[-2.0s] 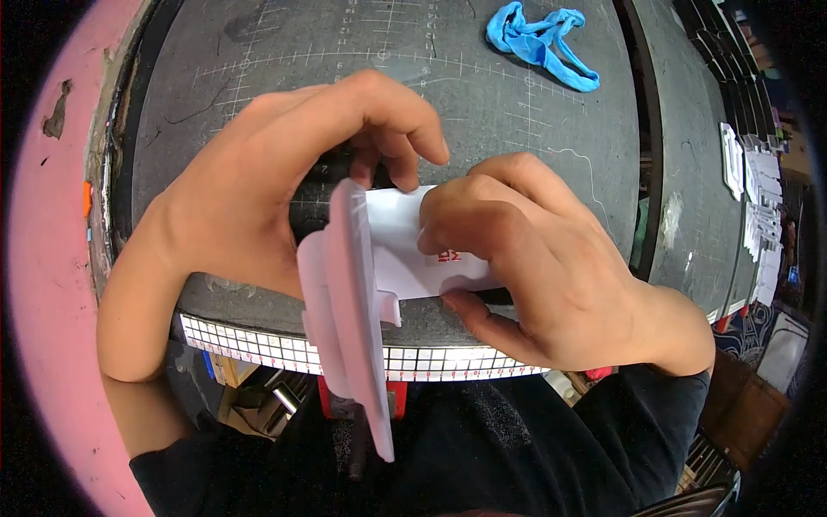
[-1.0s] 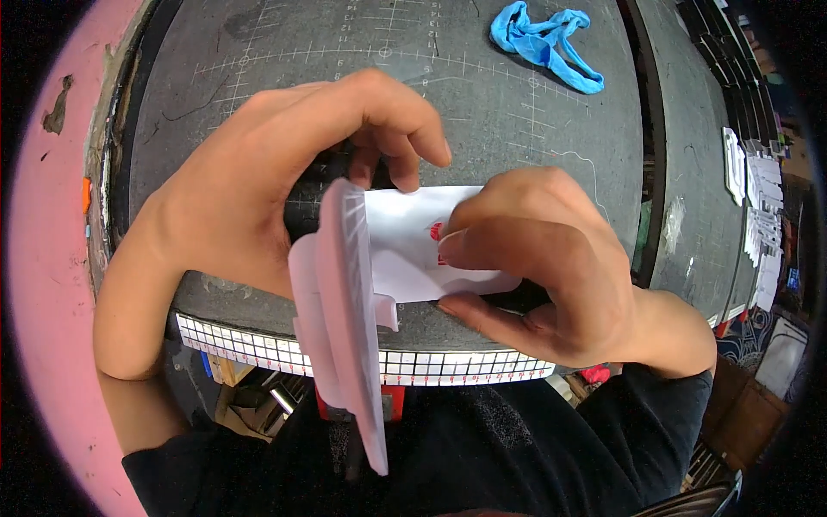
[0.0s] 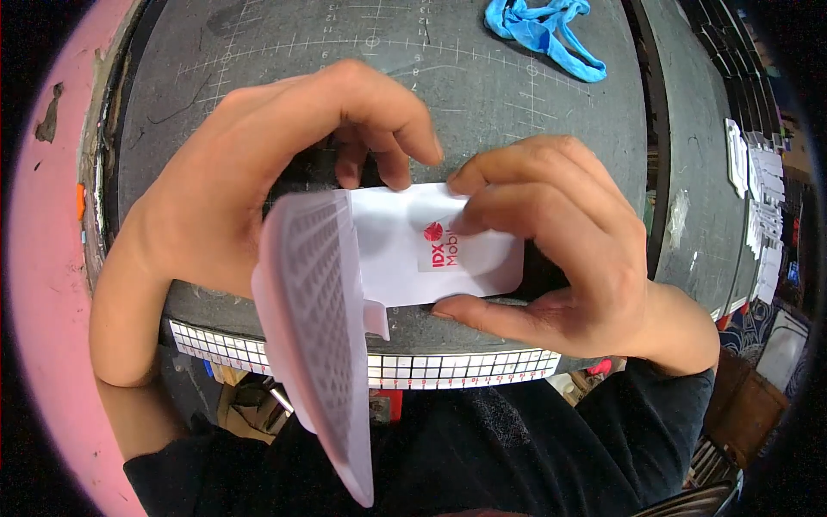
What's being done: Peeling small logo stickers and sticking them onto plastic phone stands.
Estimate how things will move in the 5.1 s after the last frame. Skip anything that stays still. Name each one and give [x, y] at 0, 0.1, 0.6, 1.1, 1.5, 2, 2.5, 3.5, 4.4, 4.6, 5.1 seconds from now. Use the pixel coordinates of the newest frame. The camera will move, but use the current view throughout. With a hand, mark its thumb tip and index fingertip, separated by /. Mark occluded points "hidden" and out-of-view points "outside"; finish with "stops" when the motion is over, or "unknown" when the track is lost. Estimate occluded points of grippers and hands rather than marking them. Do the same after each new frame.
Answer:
white folding phone stand with red logo: [375, 265] [376, 264] [373, 266] [372, 266] [372, 266] [372, 264] [386, 260] [290, 227] [386, 249] stops
left hand: [394, 262]/[404, 171] [395, 260]/[406, 169] [395, 276]/[409, 165] [393, 278]/[410, 163] [391, 277]/[405, 166] [393, 268]/[408, 162] [386, 245]/[413, 164] [283, 269]/[283, 140] [343, 253]/[326, 216] stops
right hand: [457, 311]/[452, 224] [454, 306]/[459, 219] [458, 301]/[466, 214] [461, 310]/[481, 234] [462, 310]/[483, 231] [463, 281]/[475, 218] [480, 244]/[487, 224] [394, 221]/[400, 199] [465, 235]/[472, 211] [463, 242]/[472, 215] [466, 244]/[475, 219]

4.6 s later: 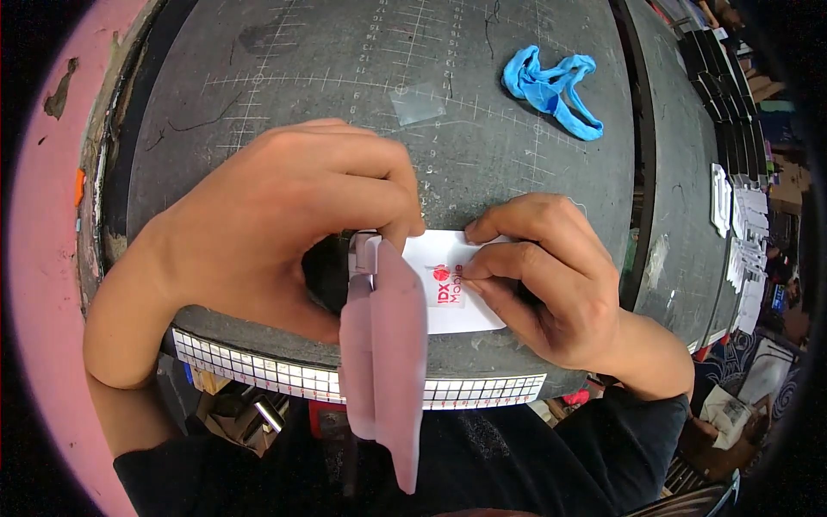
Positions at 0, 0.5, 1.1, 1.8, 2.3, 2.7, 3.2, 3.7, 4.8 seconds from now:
left hand: [368, 304]/[353, 265] [370, 302]/[355, 263] [383, 292]/[352, 263] [385, 294]/[351, 261] [385, 296]/[351, 264] [384, 296]/[352, 266] [381, 295]/[352, 264] [384, 296]/[352, 261] [441, 243]/[450, 212]
right hand: [470, 289]/[481, 268] [472, 291]/[484, 271] [472, 284]/[484, 267] [473, 290]/[482, 271] [474, 290]/[482, 272] [473, 292]/[482, 274] [473, 295]/[484, 276] [473, 296]/[486, 277] [497, 312]/[487, 278]

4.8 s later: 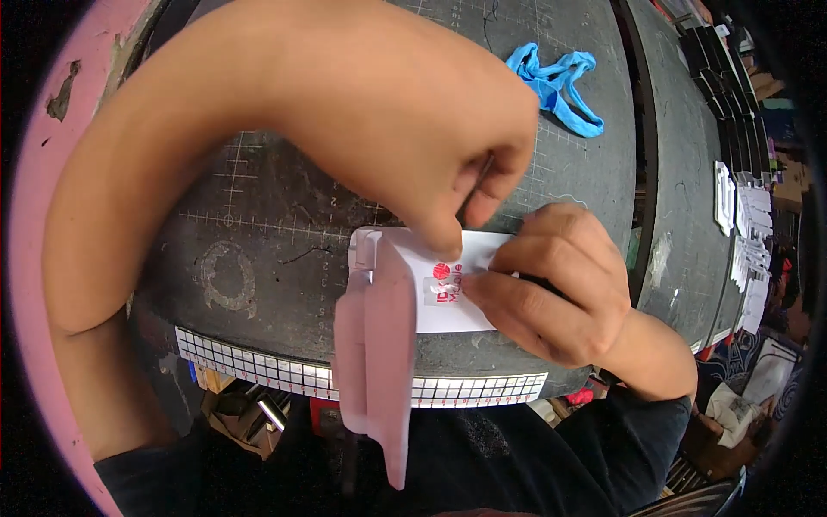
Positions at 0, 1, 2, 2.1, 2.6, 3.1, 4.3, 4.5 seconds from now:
left hand: [440, 241]/[449, 210] [458, 250]/[467, 209] unknown

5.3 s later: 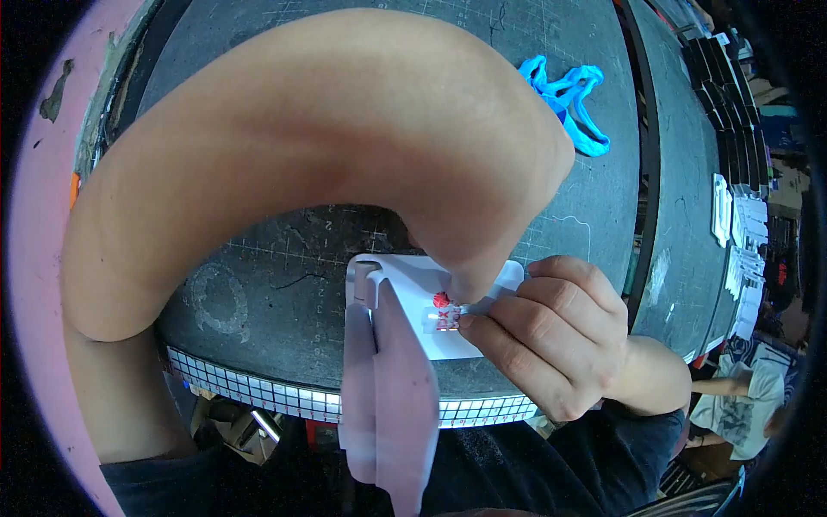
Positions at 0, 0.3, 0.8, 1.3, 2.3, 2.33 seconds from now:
white folding phone stand with red logo: [408, 326] [411, 324] [408, 326] [406, 328] [397, 341] [401, 334]
left hand: [467, 283]/[488, 235] [502, 287]/[520, 239] [480, 287]/[498, 237] [468, 295]/[483, 241] [450, 298]/[462, 248] [449, 299]/[461, 249]

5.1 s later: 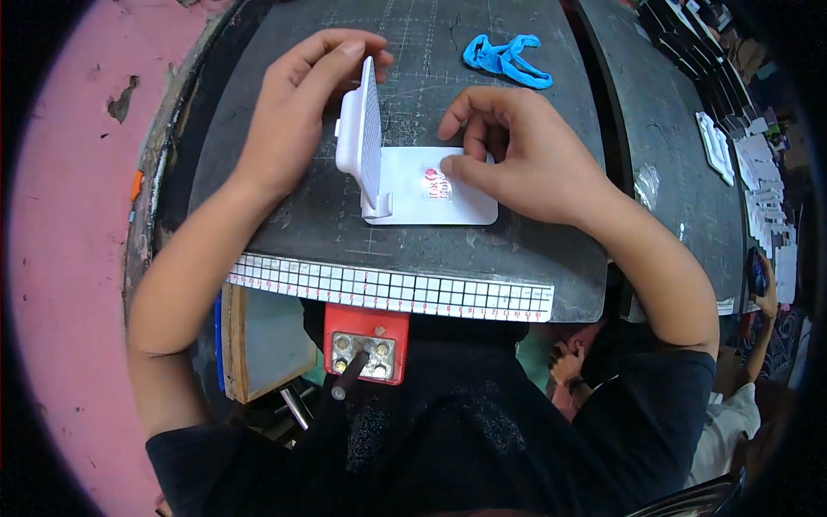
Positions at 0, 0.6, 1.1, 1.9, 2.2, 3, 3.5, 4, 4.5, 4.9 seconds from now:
white folding phone stand with red logo: [398, 178] [402, 183] [407, 183] [422, 184] [425, 183] [416, 185] [414, 184] [405, 180] [404, 177] [399, 168]
left hand: [356, 49]/[380, 48] [370, 244]/[434, 95] [373, 243]/[437, 99] [380, 242]/[442, 99] [380, 244]/[442, 102] [386, 248]/[450, 106] [375, 239]/[439, 107] [372, 242]/[443, 111] [369, 237]/[433, 102] [369, 222]/[430, 97]
right hand: [453, 171]/[456, 147] [480, 203]/[475, 173] [479, 199]/[480, 173] [473, 207]/[469, 192] [469, 202]/[466, 184] [465, 192]/[470, 181] [464, 188]/[469, 181] [476, 207]/[459, 196] [462, 227]/[440, 171] [464, 225]/[443, 191]

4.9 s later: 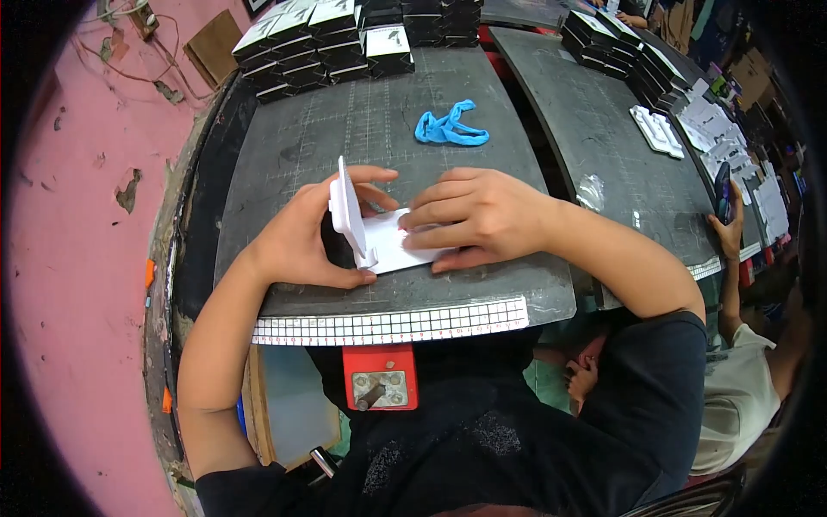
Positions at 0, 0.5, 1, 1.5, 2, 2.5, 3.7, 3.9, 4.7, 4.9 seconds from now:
white folding phone stand with red logo: [382, 237] [374, 233] [388, 224] [420, 237] [390, 237] [591, 48] [643, 121] stops
left hand: [366, 281]/[393, 175] [358, 282]/[364, 150] [382, 232]/[366, 129] [425, 286]/[439, 186] [313, 145]/[306, 134] outside outside outside [495, 335]/[549, 252] [500, 333]/[556, 249]
right hand: [440, 269]/[418, 246] [424, 263]/[409, 240] [418, 262]/[400, 163] [425, 193]/[428, 127] [407, 266]/[384, 209] [547, 73]/[554, 42] [621, 105]/[627, 107] [677, 105]/[683, 104] [687, 132]/[708, 141] [694, 127]/[715, 140]

